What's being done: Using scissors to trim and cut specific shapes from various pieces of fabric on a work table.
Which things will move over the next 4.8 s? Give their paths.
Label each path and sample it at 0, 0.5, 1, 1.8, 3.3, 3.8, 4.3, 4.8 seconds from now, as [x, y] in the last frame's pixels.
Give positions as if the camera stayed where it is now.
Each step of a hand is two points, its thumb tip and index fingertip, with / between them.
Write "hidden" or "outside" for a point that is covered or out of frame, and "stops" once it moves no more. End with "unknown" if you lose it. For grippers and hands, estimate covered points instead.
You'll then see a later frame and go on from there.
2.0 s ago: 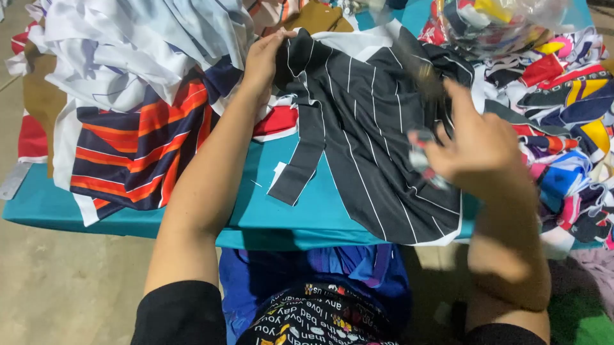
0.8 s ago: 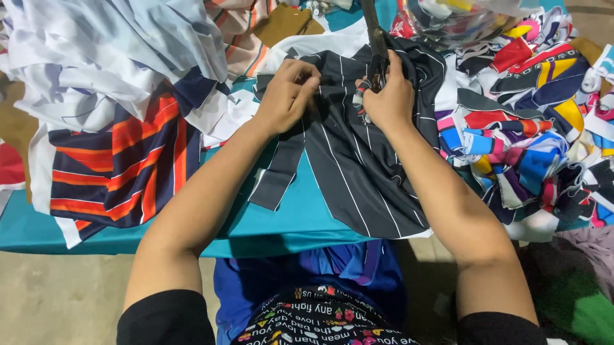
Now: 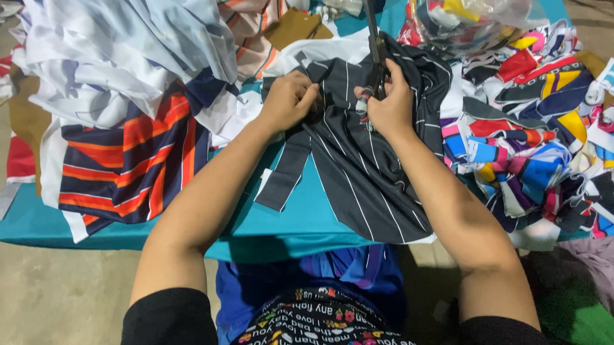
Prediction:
large tailor's scissors: [377, 63] [370, 65] [391, 59] [387, 58] [384, 54] [355, 67] [380, 56] [368, 62]
black fabric strip with white ends: [296, 149] [296, 148] [292, 163] [298, 148] [298, 148] [298, 145] stops
left hand: [317, 85]/[312, 109] [320, 86]/[315, 108] [330, 118]/[331, 119] [329, 101]/[313, 94] [324, 88]/[311, 93] [316, 78]/[313, 84] [312, 91]/[309, 86] [296, 59]/[300, 73]
right hand: [355, 89]/[382, 60] [354, 94]/[372, 61] [378, 89]/[403, 57] [368, 87]/[390, 58] [379, 92]/[393, 48] [353, 104]/[358, 54] [366, 88]/[393, 54] [353, 93]/[376, 48]

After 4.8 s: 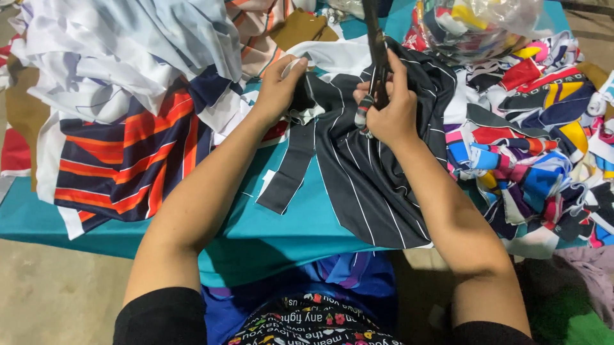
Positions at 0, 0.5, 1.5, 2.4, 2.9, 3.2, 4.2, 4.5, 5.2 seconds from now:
large tailor's scissors: [378, 63] [361, 66] [350, 111] [332, 105] [326, 105] [324, 106] [317, 110] [315, 108] [323, 105]
left hand: [305, 58]/[308, 72] [298, 92]/[310, 93] [272, 50]/[269, 32] [287, 48]/[288, 44] [287, 49]/[295, 49] [287, 46]/[292, 44] [288, 47]/[296, 52] [288, 48]/[296, 54] [295, 49]/[308, 54]
right hand: [361, 94]/[388, 50] [347, 102]/[367, 60] [381, 115]/[341, 118] [348, 124]/[321, 111] [335, 128]/[318, 118] [334, 129]/[317, 120] [328, 145]/[308, 118] [340, 143]/[309, 119] [350, 141]/[319, 126]

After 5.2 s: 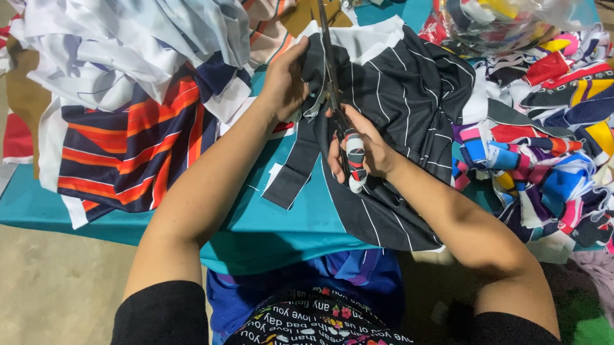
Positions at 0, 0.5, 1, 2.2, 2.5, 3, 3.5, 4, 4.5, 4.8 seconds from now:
large tailor's scissors: [335, 102] [335, 100] [338, 100] [337, 100] [337, 99] [336, 100] [337, 100] [333, 98] [332, 97] [343, 85]
left hand: [306, 40]/[320, 45] [313, 43]/[319, 44] [306, 43]/[313, 50] [307, 43]/[320, 54] [308, 42]/[320, 55] [307, 44]/[315, 54] [308, 43]/[320, 53] [308, 43]/[318, 52] [309, 47]/[331, 56] [321, 57]/[321, 63]
right hand: [362, 141]/[329, 123] [341, 143]/[329, 120] [344, 136]/[331, 120] [342, 138]/[328, 120] [341, 136]/[327, 117] [360, 133]/[326, 117] [346, 127]/[327, 116] [345, 134]/[324, 116] [331, 138]/[323, 106] [345, 124]/[338, 84]

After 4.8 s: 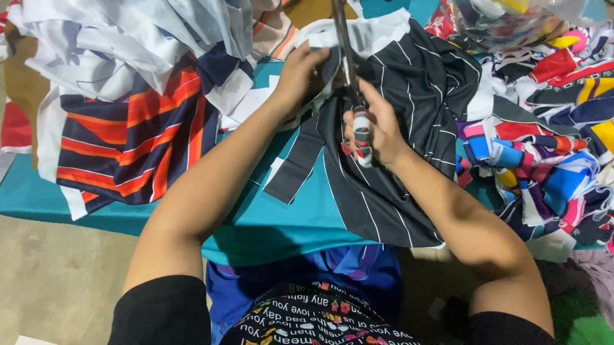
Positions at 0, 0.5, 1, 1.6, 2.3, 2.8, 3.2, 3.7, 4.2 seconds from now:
large tailor's scissors: [350, 79] [377, 78] [372, 88] stops
black fabric strip with white ends: [311, 132] [314, 135] [311, 140] [309, 143] [312, 141] [332, 114] [338, 103] [330, 114] [339, 106]
left hand: [328, 49]/[327, 56] [337, 69]/[333, 59] [339, 91]/[347, 83] [341, 98]/[352, 93] [353, 97]/[356, 87] [352, 96]/[347, 96] [352, 95]/[349, 94] [351, 94]/[347, 92] [358, 88]/[354, 88]
right hand: [351, 118]/[345, 77] [365, 109]/[377, 80] [399, 76]/[423, 20] [369, 93]/[366, 63] [374, 83]/[369, 81] [409, 64]/[414, 75] [426, 51]/[417, 42] [386, 83]/[389, 47] [412, 60]/[405, 53]

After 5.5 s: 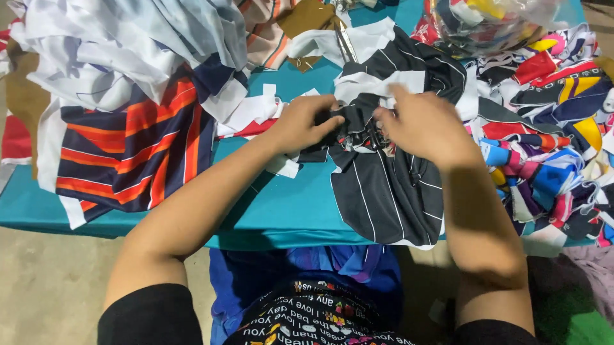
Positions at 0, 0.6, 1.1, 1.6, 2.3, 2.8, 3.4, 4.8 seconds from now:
black fabric strip with white ends: [345, 117] [344, 119] [324, 101] [326, 103] [323, 109] [315, 90] [313, 97] [331, 107]
left hand: [340, 119]/[334, 117] [322, 118]/[346, 131] [314, 88]/[322, 48] [310, 94]/[330, 80] [319, 89]/[323, 87] [251, 35]/[253, 31] [253, 54]/[255, 21] [327, 95]/[333, 86]
right hand: [383, 115]/[391, 96] [386, 75]/[384, 63] [325, 100]/[336, 78] [329, 105]/[331, 80] [319, 112]/[330, 62] [326, 96]/[332, 96] [331, 103]/[320, 95] [326, 107]/[323, 98]

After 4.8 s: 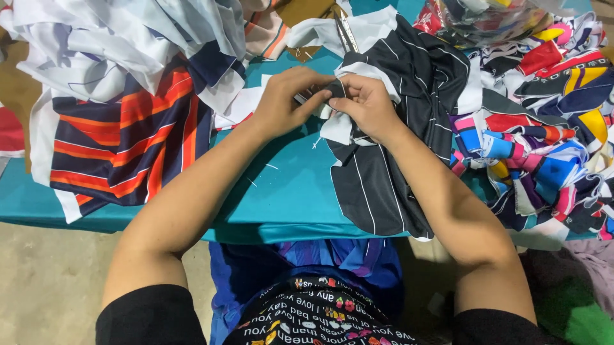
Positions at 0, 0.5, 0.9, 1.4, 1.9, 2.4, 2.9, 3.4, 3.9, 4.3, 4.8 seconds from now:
black fabric strip with white ends: [333, 101] [326, 92] [324, 95] [324, 96] [322, 92] [323, 92] [324, 95] [323, 96] [337, 81] [356, 69] [351, 77]
left hand: [329, 89]/[335, 79] [312, 72]/[312, 78] [315, 105]/[335, 84] [307, 86]/[326, 86] [330, 94]/[329, 97] [321, 114]/[332, 106] [323, 86]/[322, 87] [326, 84]/[321, 85] [329, 93]/[328, 87] [320, 91]/[307, 84] [300, 85]/[296, 89]
right hand: [328, 101]/[324, 92] [336, 91]/[336, 84] [333, 92]/[334, 86] [341, 86]/[338, 79] [345, 77]/[345, 70] [341, 82]/[349, 76] [341, 81]/[345, 77] [337, 86]/[336, 84] [379, 59]/[380, 52] [419, 43]/[418, 45] [432, 44]/[431, 47]

